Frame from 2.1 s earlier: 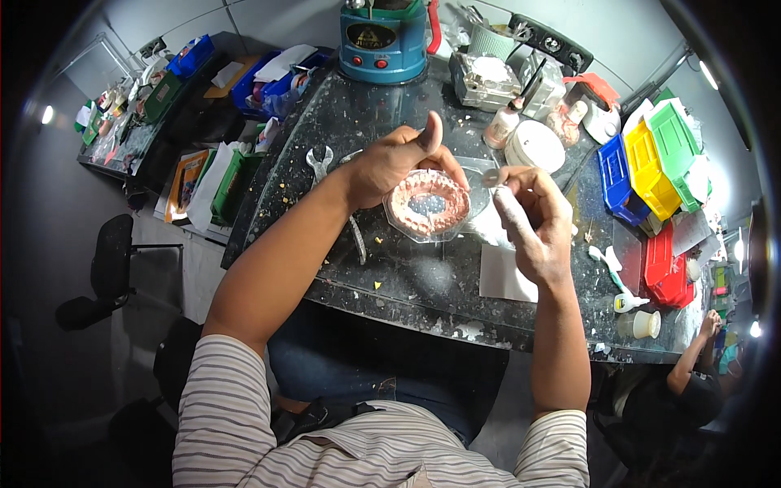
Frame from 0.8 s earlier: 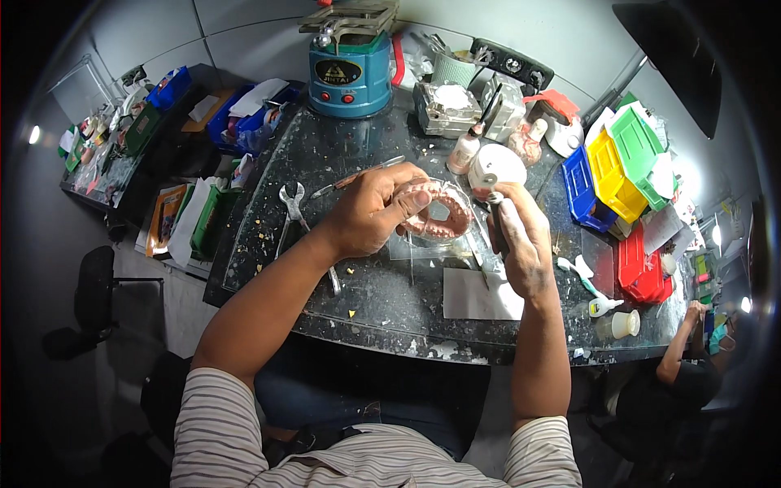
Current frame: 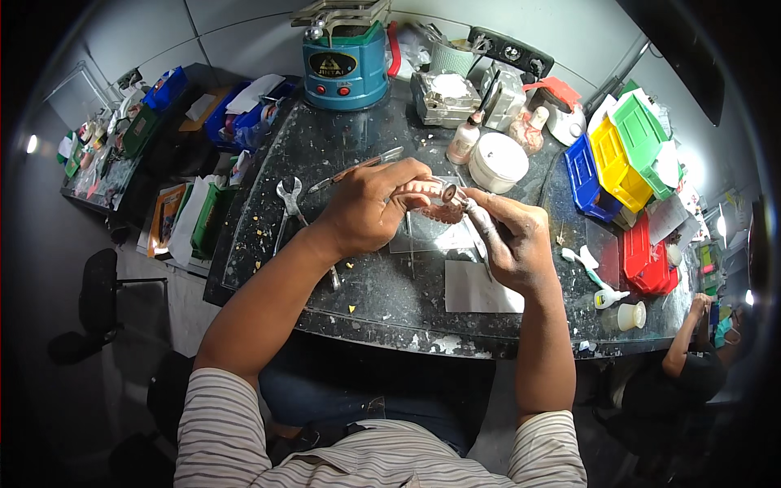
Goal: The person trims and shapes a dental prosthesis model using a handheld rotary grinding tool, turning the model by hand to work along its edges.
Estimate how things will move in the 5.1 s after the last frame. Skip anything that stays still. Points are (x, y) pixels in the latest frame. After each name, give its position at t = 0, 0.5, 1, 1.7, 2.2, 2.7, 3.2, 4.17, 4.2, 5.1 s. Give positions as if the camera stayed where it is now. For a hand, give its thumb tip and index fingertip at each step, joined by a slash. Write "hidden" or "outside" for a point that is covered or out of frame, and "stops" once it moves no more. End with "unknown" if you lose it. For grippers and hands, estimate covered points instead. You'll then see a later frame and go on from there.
pink dental model with clear plastic cover: (433, 200) (432, 201) (432, 204) (426, 191) (460, 167) (466, 169) (466, 172) (444, 144) (440, 146) (430, 204)
handheld rotary grinding tool with disc: (470, 206) (469, 204) (468, 205) (487, 198) (503, 180) (509, 185) (526, 182) (519, 177) (513, 180) (463, 194)
left hand: (404, 194)/(420, 177) (397, 196)/(418, 177) (405, 196)/(423, 180) (419, 181)/(424, 169) (457, 437)/(488, 412) (467, 483)/(475, 483) unknown
right hand: (470, 211)/(463, 193) (468, 209)/(462, 196) (468, 205)/(461, 197) (458, 205)/(463, 190) (478, 181)/(487, 173) (481, 181)/(491, 178) (493, 180)/(497, 167) (479, 165)/(481, 169) (480, 169)/(482, 171) (468, 205)/(470, 195)

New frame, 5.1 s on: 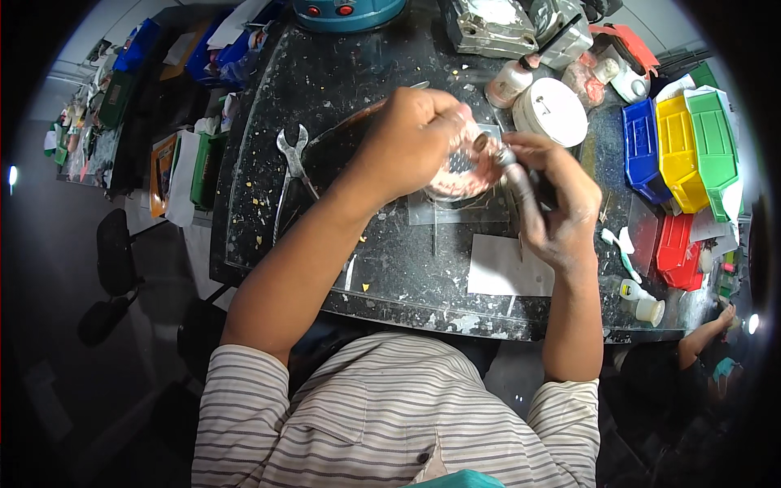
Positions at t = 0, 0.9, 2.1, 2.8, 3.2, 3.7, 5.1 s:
pink dental model with clear plastic cover: (461, 159) (493, 118) stops
handheld rotary grinding tool with disc: (505, 157) (523, 143) (518, 145) (516, 145) stops
left hand: (465, 119)/(468, 136) (490, 149)/(472, 106) (490, 154)/(471, 114) (489, 154)/(467, 114) (486, 153)/(466, 112) (482, 152)/(464, 109) (479, 150)/(464, 109)
right hand: (509, 172)/(514, 162) (527, 151)/(532, 163) (520, 155)/(529, 162) stops

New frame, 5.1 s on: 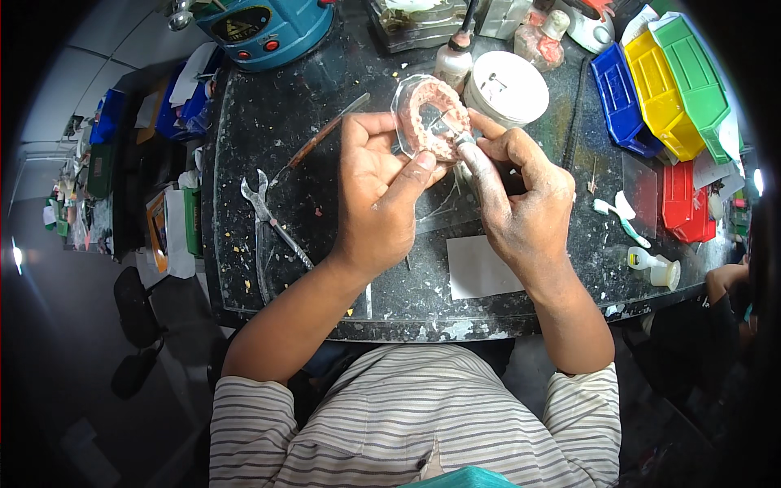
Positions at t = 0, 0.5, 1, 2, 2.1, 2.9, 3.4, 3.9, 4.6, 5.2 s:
pink dental model with clear plastic cover: (432, 120) (430, 120) (429, 119) (426, 120) (427, 121) (425, 121) (429, 118) (432, 120) (429, 119) (448, 127)
handheld rotary grinding tool with disc: (464, 140) (461, 142) (460, 145) (460, 147) (461, 148) (458, 153) (467, 148) (464, 150) (461, 150) (538, 172)
left hand: (427, 154)/(402, 114) (423, 155)/(399, 116) (425, 154)/(397, 117) (420, 159)/(394, 117) (419, 159)/(392, 118) (415, 160)/(387, 117) (414, 157)/(387, 116) (415, 161)/(388, 117) (414, 160)/(388, 116) (418, 161)/(407, 123)
right hand: (469, 150)/(482, 151) (466, 153)/(481, 152) (465, 154)/(483, 163) (464, 157)/(482, 153) (466, 160)/(476, 122) (458, 166)/(480, 168) (468, 159)/(483, 145) (465, 164)/(481, 144) (464, 164)/(486, 169) (475, 160)/(477, 151)

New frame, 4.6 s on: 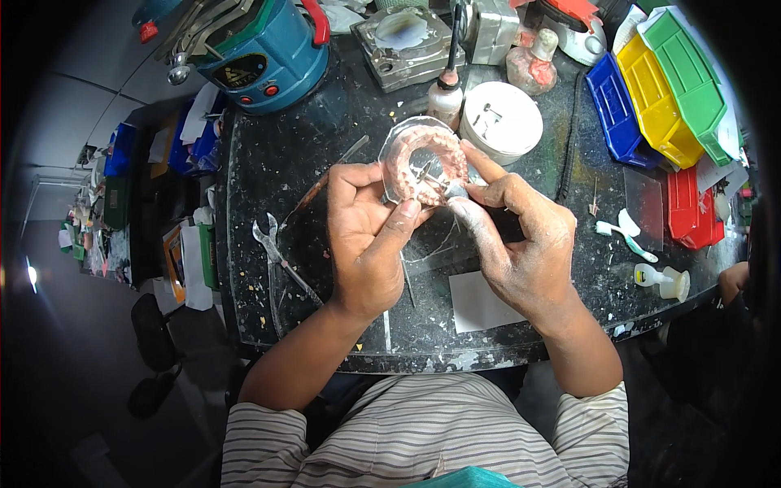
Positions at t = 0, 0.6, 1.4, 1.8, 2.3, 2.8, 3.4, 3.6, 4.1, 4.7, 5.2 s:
pink dental model with clear plastic cover: (423, 162) (442, 169) (430, 199) (431, 199) (436, 192) (442, 165) (406, 186) (406, 203) (422, 226) (424, 234) (425, 235)
handheld rotary grinding tool with disc: (456, 190) (533, 206) (523, 219) (521, 212) (532, 195) (535, 188) (475, 196) (477, 198) (460, 237) (456, 241) (456, 242)
left hand: (412, 203)/(383, 163) (415, 206)/(402, 168) (400, 180)/(417, 179) (406, 183)/(414, 184) (392, 173)/(425, 168) (397, 172)/(431, 157) (389, 157)/(417, 171) (384, 157)/(411, 174) (416, 193)/(419, 210) (427, 198)/(420, 218) (426, 197)/(422, 219)
right hand: (460, 204)/(482, 207) (470, 200)/(473, 190) (471, 217)/(470, 203) (468, 216)/(467, 202) (471, 197)/(470, 189) (475, 187)/(476, 191) (480, 207)/(476, 196) (484, 206)/(488, 188) (475, 240)/(483, 228) (467, 249)/(471, 238) (467, 252)/(474, 240)

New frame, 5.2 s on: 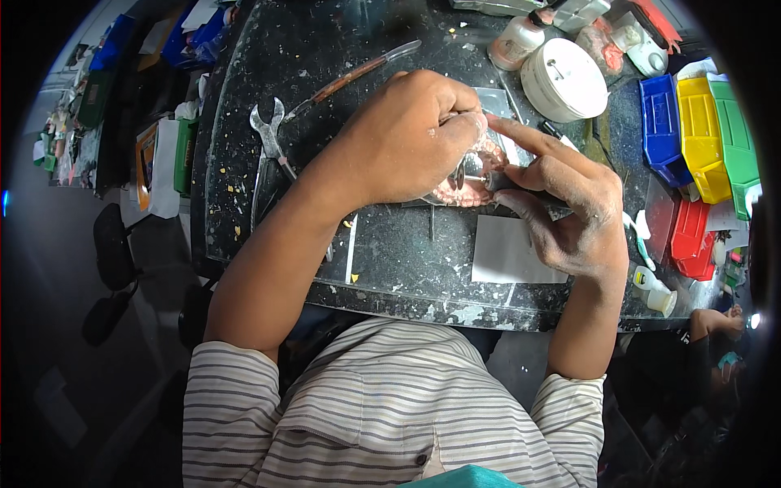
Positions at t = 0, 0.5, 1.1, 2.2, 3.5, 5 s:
right hand: (506, 195)/(523, 183) (509, 194)/(537, 193) (508, 194)/(536, 191) (510, 197)/(530, 190) stops

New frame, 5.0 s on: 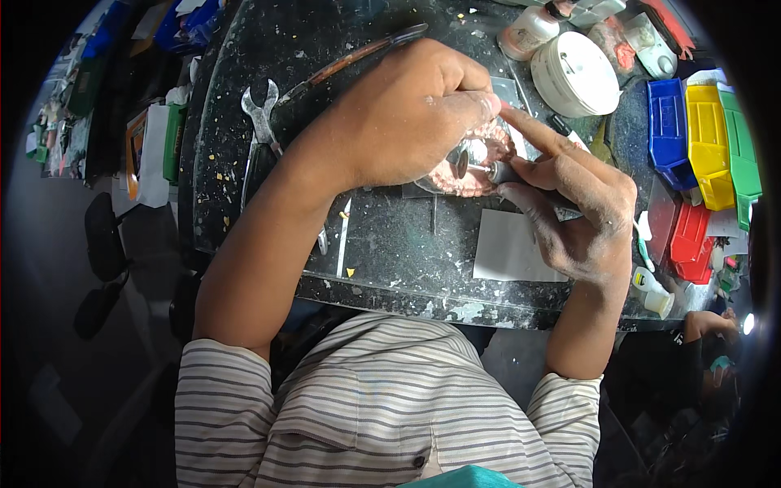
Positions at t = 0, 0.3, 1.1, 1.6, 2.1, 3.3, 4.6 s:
pink dental model with clear plastic cover: (470, 150) (469, 151) (472, 149) (476, 129) (475, 130) (474, 134) (469, 125)
left hand: (494, 106)/(468, 132) (492, 105)/(470, 134) (493, 103)/(474, 131) (480, 82)/(472, 103) (488, 85)/(474, 106) (494, 91)/(468, 115) (481, 69)/(448, 94)

